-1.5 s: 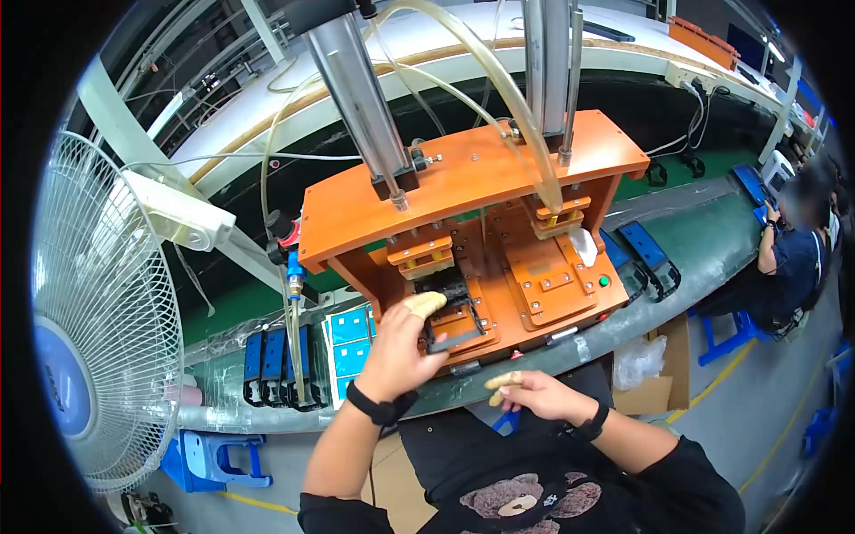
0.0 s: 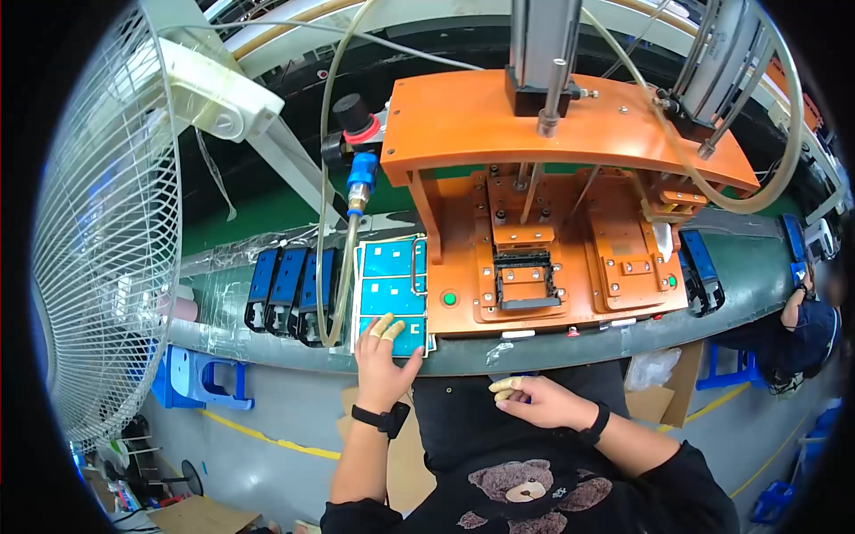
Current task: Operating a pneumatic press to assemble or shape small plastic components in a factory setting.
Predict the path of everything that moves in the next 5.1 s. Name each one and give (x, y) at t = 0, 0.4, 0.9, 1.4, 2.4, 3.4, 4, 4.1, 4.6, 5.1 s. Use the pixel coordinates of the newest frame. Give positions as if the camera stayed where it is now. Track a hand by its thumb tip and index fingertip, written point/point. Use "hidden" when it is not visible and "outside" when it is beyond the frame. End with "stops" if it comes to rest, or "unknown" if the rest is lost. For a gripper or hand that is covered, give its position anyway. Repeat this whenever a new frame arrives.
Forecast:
black plastic frame with handle: (524, 278) (524, 278) (524, 278) (522, 264) (724, 278) (722, 263) stops
black plastic frame with handle: hidden hidden hidden hidden (685, 186) (678, 186) (698, 227) (717, 240) (562, 306) (510, 270)
blue adhesive film: (397, 335) (392, 339) (369, 329) (403, 435) (507, 258) (524, 241) (529, 240) (529, 240) (529, 240) hidden
left hand: (419, 350)/(404, 324) (430, 360)/(413, 334) (346, 312)/(344, 310) (360, 422)/(360, 420) (454, 220)/(455, 202) (461, 226)/(461, 211) (485, 374)/(489, 356) (504, 382)/(509, 365) (547, 413)/(573, 361) (494, 310)/(518, 256)
right hand: (501, 405)/(493, 389) (459, 390)/(452, 375) (436, 372)/(431, 347) (543, 323)/(546, 294) (735, 314)/(729, 311) (670, 197)/(684, 189) (716, 219)/(706, 222) (733, 263)/(719, 261) (601, 390)/(554, 363) (576, 389)/(560, 375)

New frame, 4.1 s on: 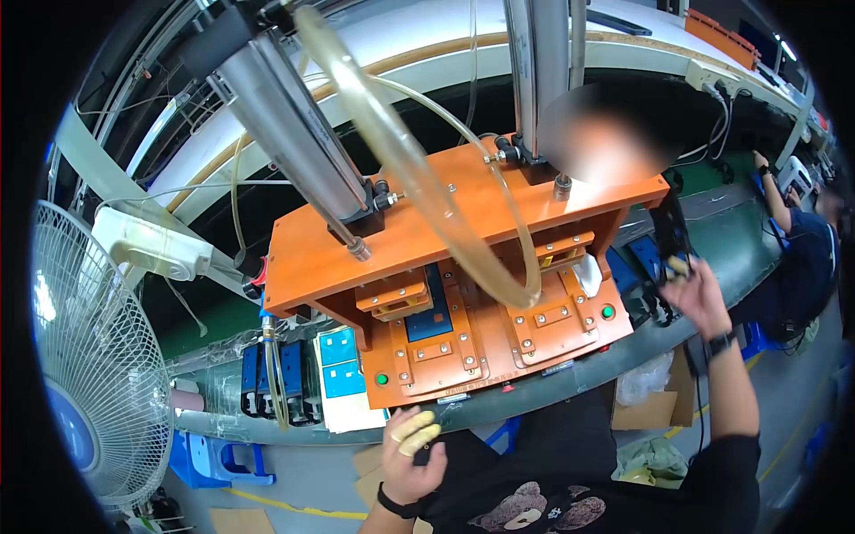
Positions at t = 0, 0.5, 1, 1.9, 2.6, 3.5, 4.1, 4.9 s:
black plastic frame with handle: (672, 236) (491, 365) (437, 340) (456, 344) (456, 344) (441, 332) (725, 264) (706, 240)
blue adhesive film: (343, 379) (343, 379) (343, 379) (346, 380) (347, 377) (419, 429) (391, 323) (407, 329)
pale yellow backing sheet: (345, 380) (345, 380) (345, 380) (345, 380) (350, 391) (351, 401) stops
left hand: (440, 444)/(437, 431) (487, 467)/(491, 423) (421, 383)/(427, 334) (377, 397)/(362, 377) (337, 375)/(337, 375) (394, 413)/(397, 386) (335, 309)/(331, 289) (380, 299)/(375, 279)
right hand: (691, 259)/(674, 262) (533, 442)/(487, 421) (532, 434)/(516, 423) (466, 462)/(454, 448) (404, 449)/(382, 424) (479, 374)/(472, 360) (742, 298)/(738, 295) (649, 209)/(656, 202)

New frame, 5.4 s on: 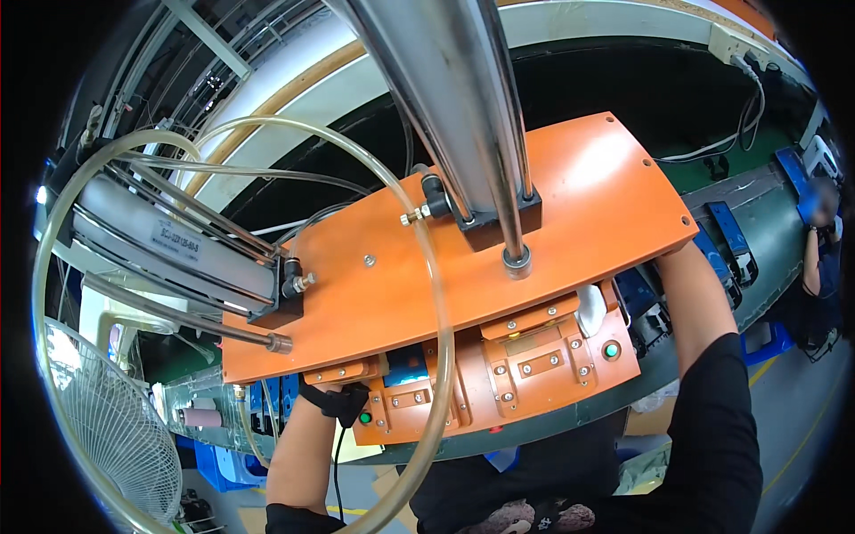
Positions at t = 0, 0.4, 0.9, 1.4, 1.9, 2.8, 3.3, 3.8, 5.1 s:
black plastic frame with handle: hidden (686, 249) (517, 448) (400, 403) (403, 403) (410, 384) stops
blue-faced black plastic frame: (677, 286) (677, 286) (677, 286) (677, 286) (677, 286) (672, 283) (645, 263) stops
blue-faced black plastic frame: (641, 302) (641, 302) (641, 302) (641, 302) (641, 302) (641, 302) (650, 264) (613, 267) (623, 277)
blue adhesive film: (405, 364) (401, 358) (390, 376) hidden hidden hidden hidden hidden hidden
left hand: (382, 338)/(386, 314) (381, 363)/(390, 335) (465, 530)/(455, 476) (408, 420)/(404, 388) (412, 437)/(403, 380) (340, 417)/(334, 396) (340, 417)/(335, 399) stops
right hand: (613, 177)/(622, 168) (704, 246)/(690, 249) (566, 509)/(525, 463) (498, 460)/(475, 435) (564, 457)/(555, 436) (660, 317)/(674, 294) (668, 295)/(671, 269) (628, 304)/(622, 263) (671, 295)/(674, 270)

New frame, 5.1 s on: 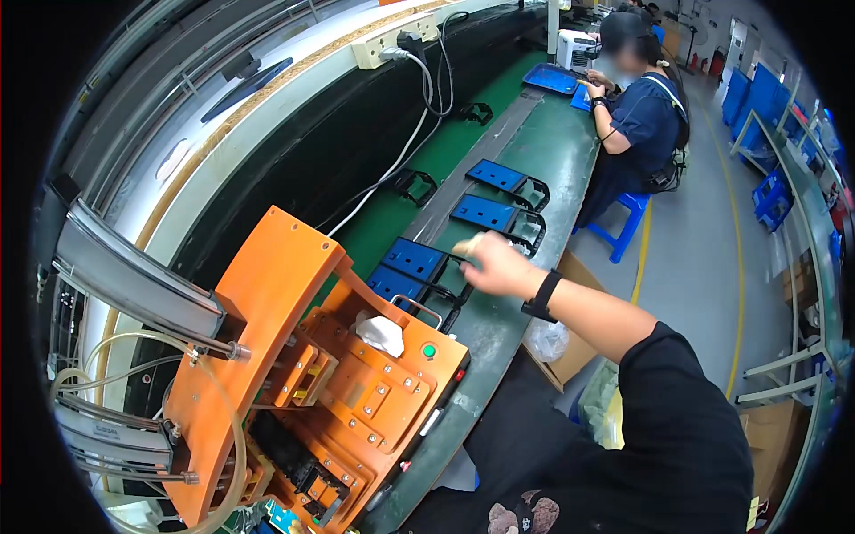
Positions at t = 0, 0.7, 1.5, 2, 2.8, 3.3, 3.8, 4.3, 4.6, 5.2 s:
black plastic frame with handle: (494, 218) (443, 229) (446, 237) stops
black plastic frame with handle: (506, 183) (506, 183) (498, 180) (465, 207) stops
black plastic frame with handle: (298, 465) (298, 465) (298, 465) (298, 465) (298, 507) (530, 166) (482, 185) stops
blue adhesive film: (281, 515) (281, 515) (281, 515) (281, 515) (281, 515) (281, 515) (281, 515) (285, 516) outside outside
left hand: outside/(298, 525) (309, 533)/(299, 526) outside/(298, 527) outside/(302, 533) (323, 527)/(306, 520) (336, 533)/(323, 524) outside/(347, 533) outside outside outside
right hand: (472, 268)/(461, 248) (469, 250)/(467, 219) (515, 206)/(523, 174) (498, 226)/(491, 195) (339, 505)/(329, 498) (576, 191)/(567, 193) (533, 202)/(531, 208) (513, 328)/(504, 329) outside outside

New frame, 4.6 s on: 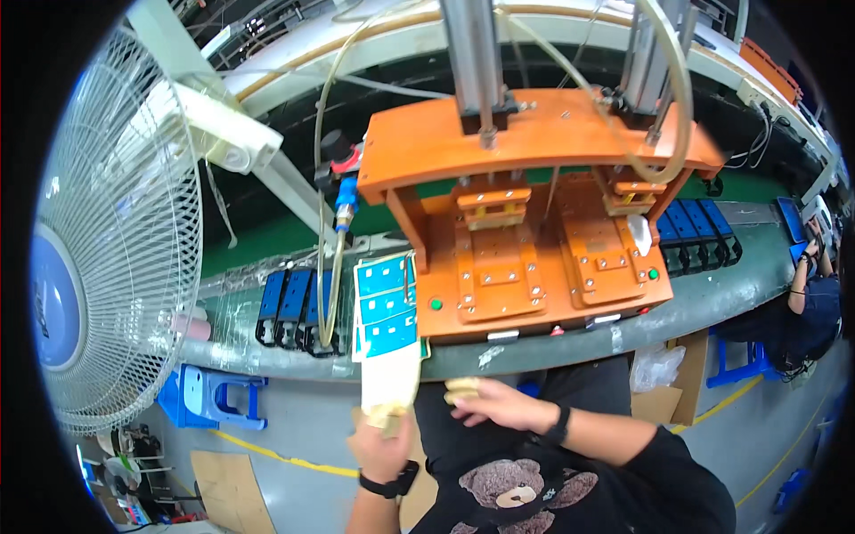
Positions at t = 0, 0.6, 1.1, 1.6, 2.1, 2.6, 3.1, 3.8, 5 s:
black plastic frame with handle: hidden hidden hidden (702, 182) (709, 212) (716, 249) (720, 294) (511, 295) (507, 281)
blue adhesive film: (389, 336) (425, 392) (546, 407) (492, 332) (478, 261) (481, 257) (484, 247) hidden hidden
pale yellow backing sheet: (389, 374) (446, 416) (658, 466) hidden hidden hidden hidden hidden hidden
left hand: (407, 416)/(400, 407) (447, 416)/(439, 405) (484, 409)/(485, 402) (448, 297)/(447, 285) (427, 230)/(430, 208) (445, 214)/(448, 195) (453, 240)/(456, 217) (500, 355)/(516, 307) (416, 347)/(405, 323)
right hand: (458, 400)/(449, 390) (461, 421)/(455, 409) (666, 473)/(666, 470) (681, 373)/(682, 366) (619, 191)/(621, 187) (648, 166)/(648, 173) (687, 354)/(685, 351) (512, 383)/(493, 365) (485, 403)/(474, 391)

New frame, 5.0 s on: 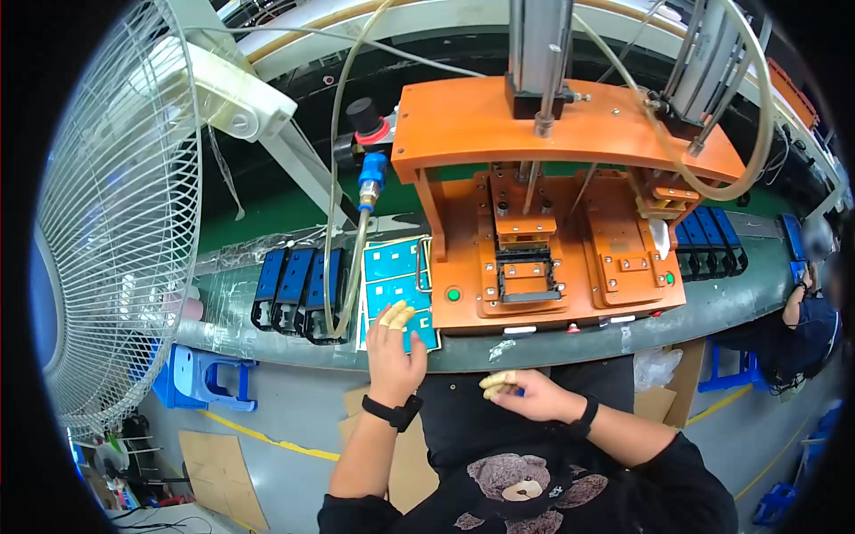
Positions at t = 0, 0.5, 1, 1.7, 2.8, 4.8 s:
black plastic frame with handle: (526, 274) (526, 274) (526, 274) (517, 250) (733, 238) (764, 237)
black plastic frame with handle: hidden hidden hidden hidden (613, 181) (512, 290)
blue adhesive film: (405, 330) (404, 334) (361, 329) (443, 424) hidden (507, 242)
left hand: (426, 338)/(415, 313) (432, 348)/(423, 335) (330, 316)/(327, 311) (399, 412)/(400, 408) unknown
right hand: (494, 398)/(482, 386) (451, 367)/(444, 357) (427, 378)/(415, 359) (535, 311)/(528, 292) (741, 273)/(739, 274) (578, 353)/(524, 331)

